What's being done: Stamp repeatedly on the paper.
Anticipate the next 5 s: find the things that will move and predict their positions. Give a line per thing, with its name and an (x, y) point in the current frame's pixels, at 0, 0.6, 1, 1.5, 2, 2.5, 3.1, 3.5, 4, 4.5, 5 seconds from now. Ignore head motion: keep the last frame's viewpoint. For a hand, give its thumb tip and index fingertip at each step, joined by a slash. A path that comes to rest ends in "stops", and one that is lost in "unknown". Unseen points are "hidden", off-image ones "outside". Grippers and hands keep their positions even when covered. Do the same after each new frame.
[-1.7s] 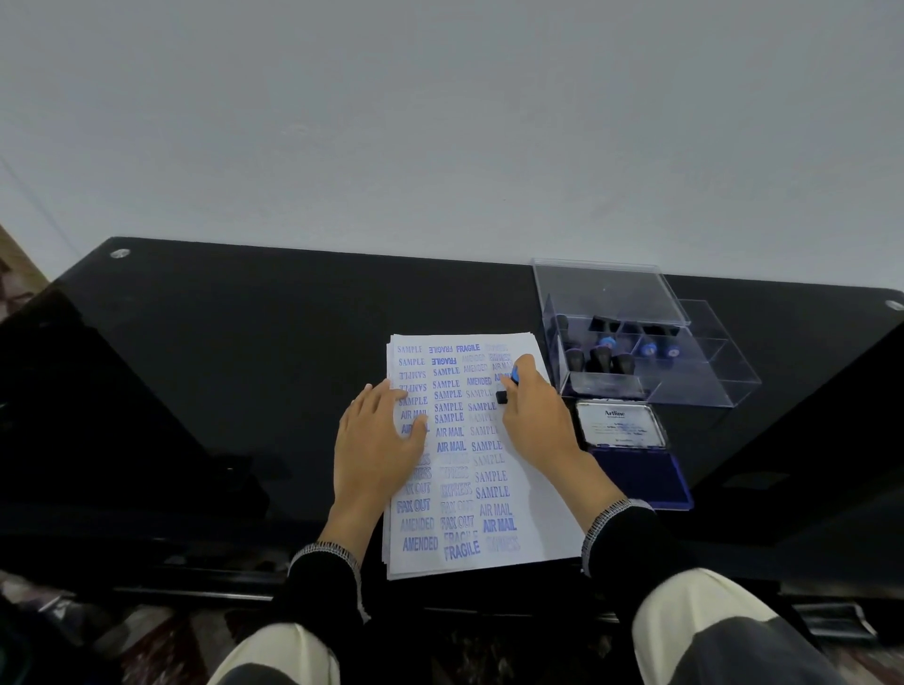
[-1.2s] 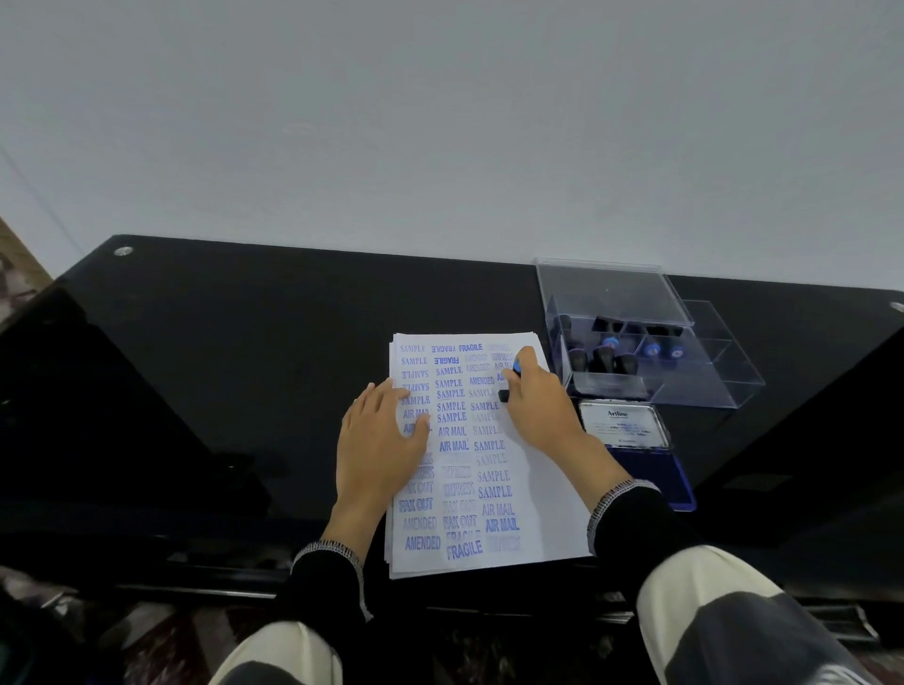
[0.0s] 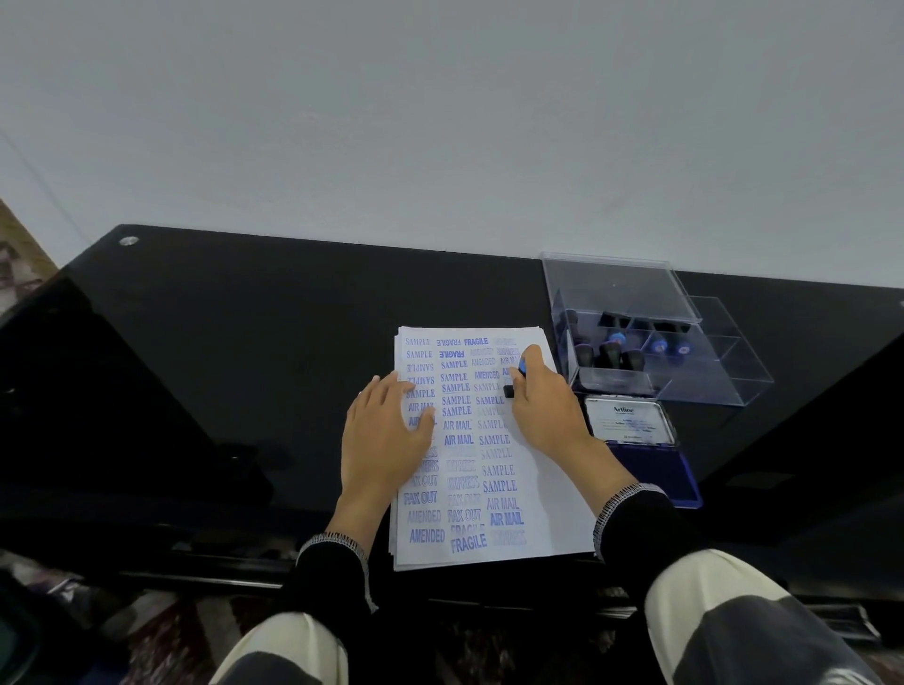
black rubber stamp with blue cap: (520, 377) (519, 379) (519, 378) (521, 381) (573, 355) (607, 366) (567, 394) (672, 355) (632, 296) (597, 318) (599, 322)
black rubber stamp with blue cap: (616, 332) (616, 332) (616, 332) (616, 332) (616, 332) (616, 332) (616, 332) (616, 332) (616, 332) (639, 341) (666, 352)
left hand: (428, 405)/(409, 381) (428, 405)/(409, 381) (427, 405)/(408, 380) (428, 405)/(409, 380) (427, 405)/(410, 380) (427, 405)/(409, 381) (423, 404)/(423, 389) (541, 396)/(547, 381) (548, 401)/(548, 380) stops
right hand: (516, 370)/(525, 376) (514, 374)/(522, 375) (515, 372)/(524, 376) (520, 381)/(525, 385) (576, 341)/(571, 351) (613, 355)/(604, 358) (570, 386)/(562, 383) (659, 347)/(655, 338) (625, 290)/(641, 288) (600, 306)/(605, 307) (627, 321)/(630, 302)

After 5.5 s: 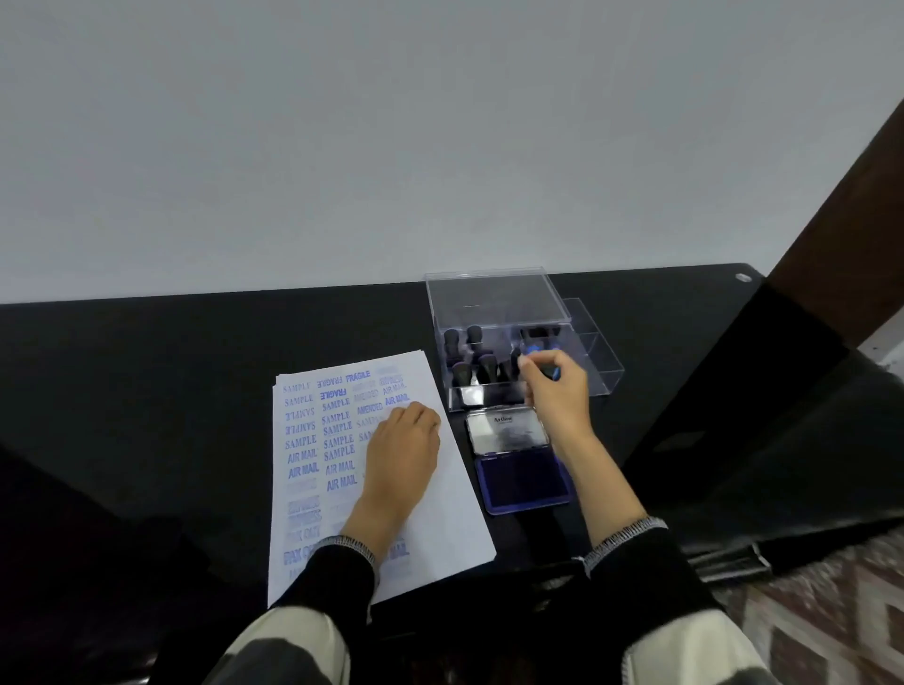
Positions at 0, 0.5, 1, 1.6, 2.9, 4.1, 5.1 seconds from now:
black rubber stamp with blue cap: (548, 371) (550, 457) hidden hidden hidden (525, 458) (532, 462)
left hand: (432, 421)/(437, 416) (508, 517)/(478, 442) (508, 518)/(478, 442) (391, 451)/(397, 431) (334, 458)/(316, 427) stops
right hand: (522, 360)/(522, 366) (539, 451)/(541, 456) (524, 463)/(523, 447) (519, 473)/(517, 446) (522, 466)/(524, 452) (523, 433)/(543, 471) (519, 452)/(534, 454)

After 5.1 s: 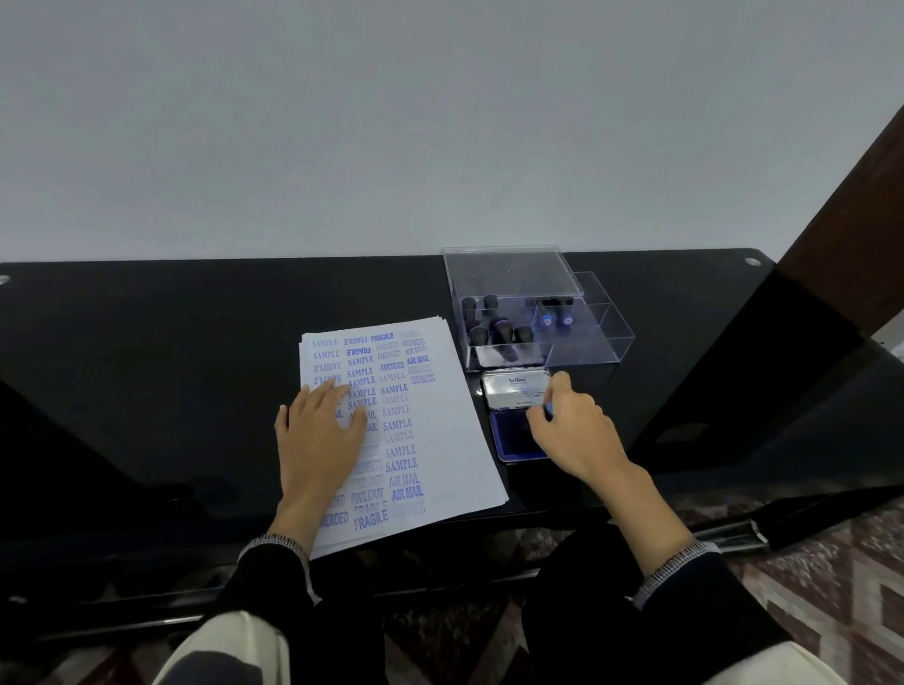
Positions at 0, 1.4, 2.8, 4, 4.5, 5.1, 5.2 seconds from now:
black rubber stamp with blue cap: (547, 411) (543, 415) (538, 437) (527, 417) (505, 384) (431, 363) (430, 366)
left hand: (359, 406)/(343, 382) (360, 405)/(343, 383) (360, 405)/(342, 383) (359, 403)/(342, 382) (362, 413)/(362, 402) (369, 409)/(389, 382) (370, 410)/(389, 379)
right hand: (533, 404)/(548, 406) (532, 405)/(534, 419) (523, 425)/(535, 439) (519, 404)/(527, 432) (480, 364)/(494, 391) (416, 361)/(431, 376) (415, 363)/(432, 379)

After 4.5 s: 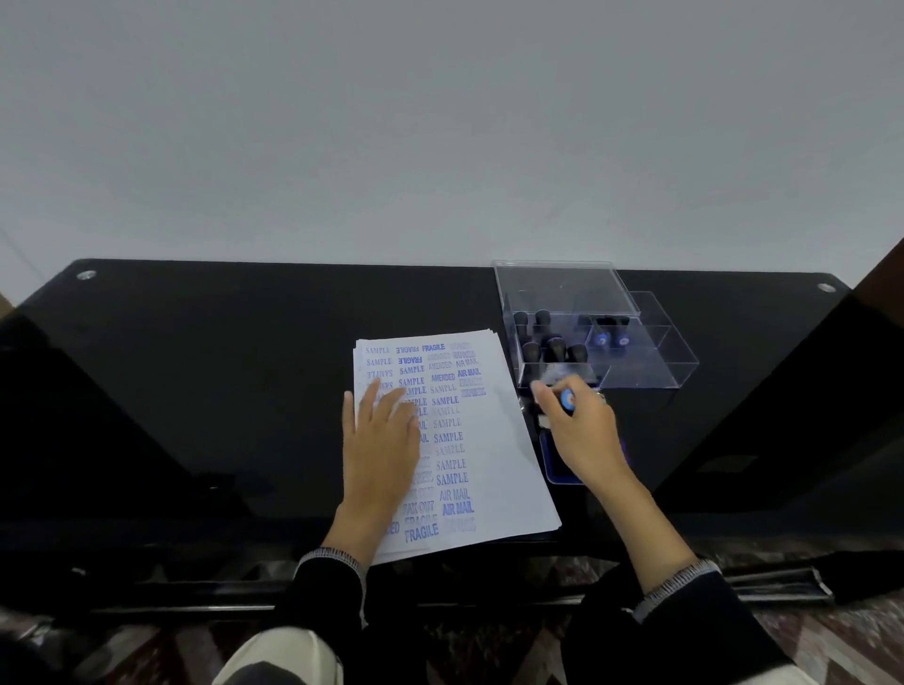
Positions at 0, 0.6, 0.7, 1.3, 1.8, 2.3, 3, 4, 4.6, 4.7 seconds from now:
black rubber stamp with blue cap: (562, 405) (485, 378) (483, 380) (479, 386) (478, 388) (478, 387) (479, 387) (531, 365) (572, 379) (600, 398)
left hand: (413, 423)/(413, 412) (420, 419)/(441, 393) (421, 420)/(441, 391) (424, 423)/(452, 392) (411, 410)/(419, 390) (406, 409)/(344, 377) stops
right hand: (538, 383)/(551, 411) (470, 374)/(484, 390) (469, 377)/(485, 394) (464, 384)/(479, 395) (466, 388)/(480, 394) (467, 390)/(479, 394) (466, 390)/(477, 393) (541, 342)/(523, 366) (576, 368)/(567, 382) (606, 382)/(602, 402)

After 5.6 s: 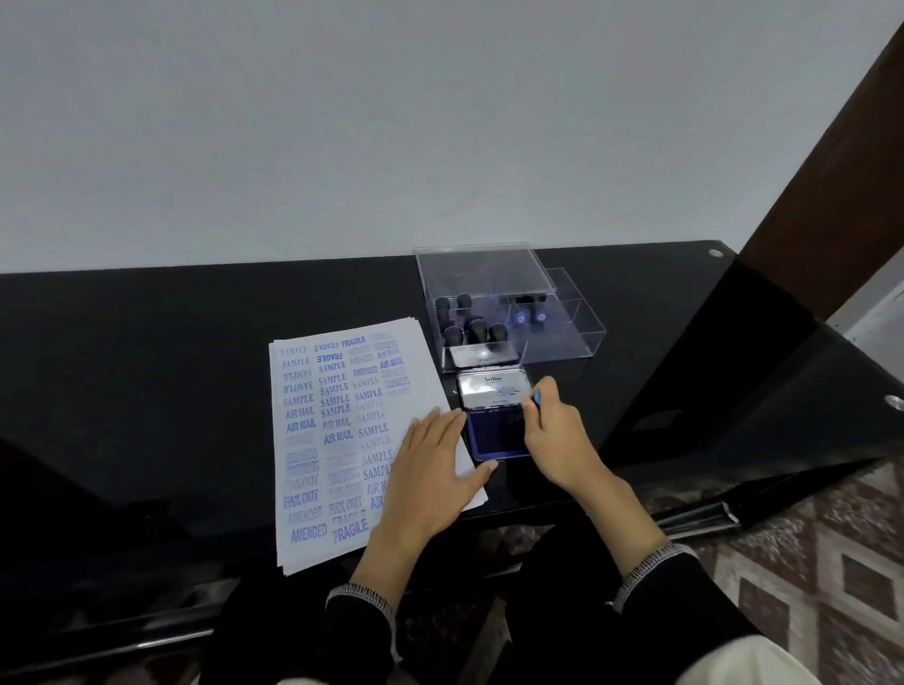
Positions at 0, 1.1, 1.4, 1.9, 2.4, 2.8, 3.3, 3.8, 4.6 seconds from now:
black rubber stamp with blue cap: (537, 404) (518, 403) (521, 403) (522, 404) (526, 413) (509, 400) (497, 391) (505, 404) (523, 428)
left hand: (493, 452)/(463, 399) (294, 410)/(302, 384) (318, 428)/(292, 401) (318, 425)/(291, 409) stops
right hand: (525, 400)/(533, 411) (511, 406)/(520, 405) (513, 405)/(521, 405) (514, 407)/(523, 405) (516, 414)/(526, 417) (499, 400)/(509, 402) (491, 393)/(495, 385) (498, 401)/(506, 395) (510, 426)/(519, 434)

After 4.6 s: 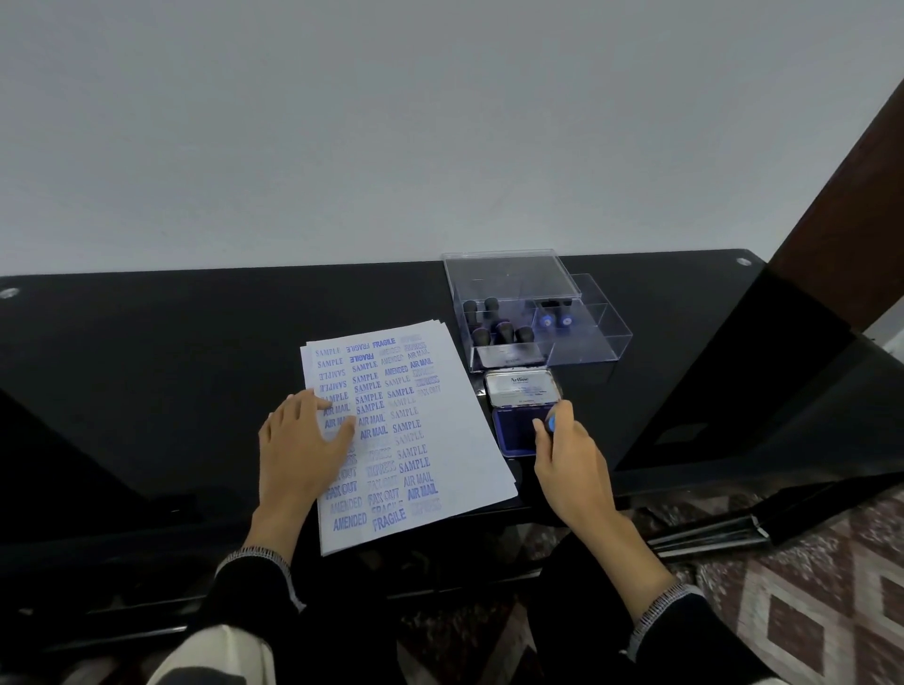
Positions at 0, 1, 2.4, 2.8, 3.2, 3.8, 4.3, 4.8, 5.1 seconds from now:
black rubber stamp with blue cap: (551, 425) (541, 411) (432, 381) (431, 383) stops
right hand: (537, 423)/(547, 431) (532, 414)/(540, 404) (423, 374)/(435, 382) (419, 378)/(431, 381) (420, 380)/(432, 378) (420, 376)/(430, 379) (424, 383)/(433, 391) stops

